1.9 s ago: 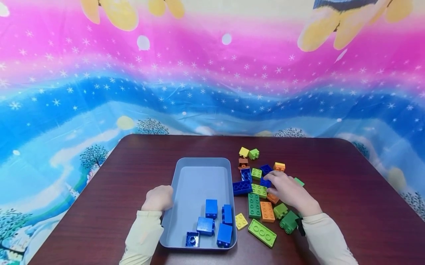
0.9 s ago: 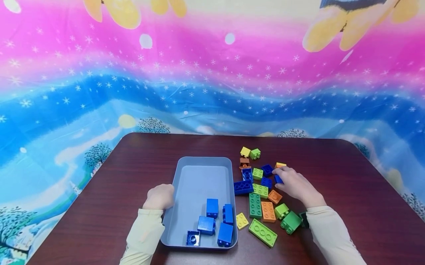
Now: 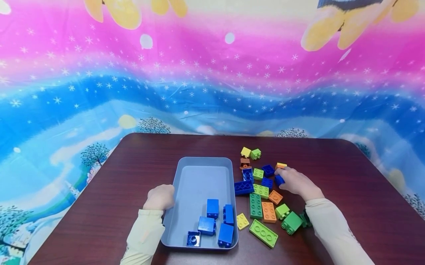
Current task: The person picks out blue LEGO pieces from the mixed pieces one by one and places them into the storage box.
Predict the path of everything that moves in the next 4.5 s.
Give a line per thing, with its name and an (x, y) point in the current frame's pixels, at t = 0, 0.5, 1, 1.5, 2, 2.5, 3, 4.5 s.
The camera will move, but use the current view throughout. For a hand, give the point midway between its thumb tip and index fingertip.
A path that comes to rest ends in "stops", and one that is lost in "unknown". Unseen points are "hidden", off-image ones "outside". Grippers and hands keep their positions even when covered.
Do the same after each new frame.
small blue square brick: (280, 180) (278, 179) (278, 180) (278, 182) (277, 183) (274, 180) (270, 175) (236, 177)
right hand: (279, 183) (277, 182) (278, 184) (280, 185) (279, 186) (275, 182) (272, 177) (237, 177)

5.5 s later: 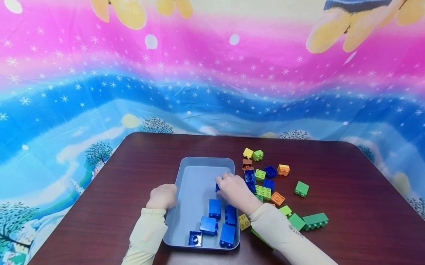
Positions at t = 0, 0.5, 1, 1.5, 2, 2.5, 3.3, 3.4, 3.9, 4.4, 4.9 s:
right hand: (219, 189) (216, 194) (217, 196) (223, 188) (235, 183) (250, 182) (252, 189) (252, 189) (252, 191) (254, 191) (257, 185)

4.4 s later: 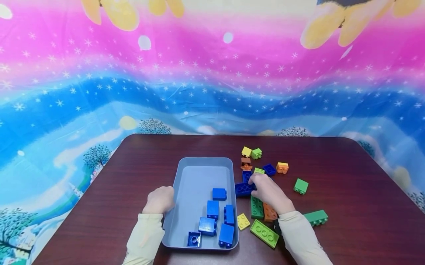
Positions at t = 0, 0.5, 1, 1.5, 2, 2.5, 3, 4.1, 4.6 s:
long dark blue brick: (245, 189) (246, 183) (246, 176) (238, 171) (228, 170) (221, 173) (218, 176) (216, 182) (217, 183)
right hand: (252, 190) (255, 184) (254, 178) (246, 174) (236, 174) (229, 176) (225, 179) (222, 183) (222, 184)

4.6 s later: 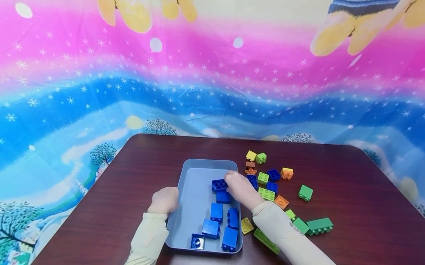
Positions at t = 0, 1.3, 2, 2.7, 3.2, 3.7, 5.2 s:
right hand: (227, 186) (229, 191) (241, 182) (272, 185) (273, 187) (275, 188) (271, 185)

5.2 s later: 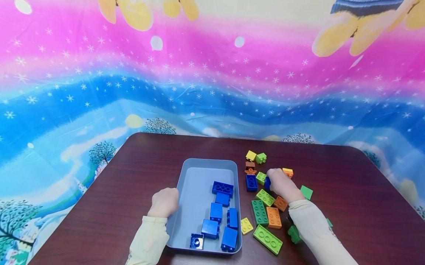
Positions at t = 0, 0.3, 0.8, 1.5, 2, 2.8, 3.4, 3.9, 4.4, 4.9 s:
small blue square brick: (268, 183) (266, 180) (260, 178) (252, 176) (246, 175) (239, 174) (234, 175) (231, 175) (229, 175) (226, 175)
right hand: (271, 185) (269, 183) (263, 180) (255, 176) (248, 174) (242, 175) (237, 175) (234, 175) (232, 176) (229, 176)

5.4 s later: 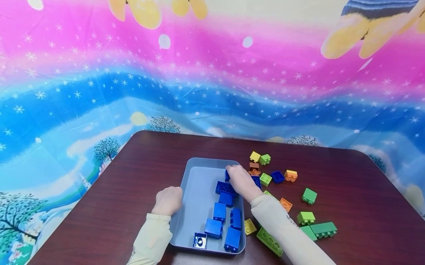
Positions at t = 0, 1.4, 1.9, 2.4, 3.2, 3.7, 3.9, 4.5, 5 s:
right hand: (230, 176) (228, 181) (247, 175) (253, 184) (255, 189) (254, 187) (254, 187) (252, 183) (251, 182)

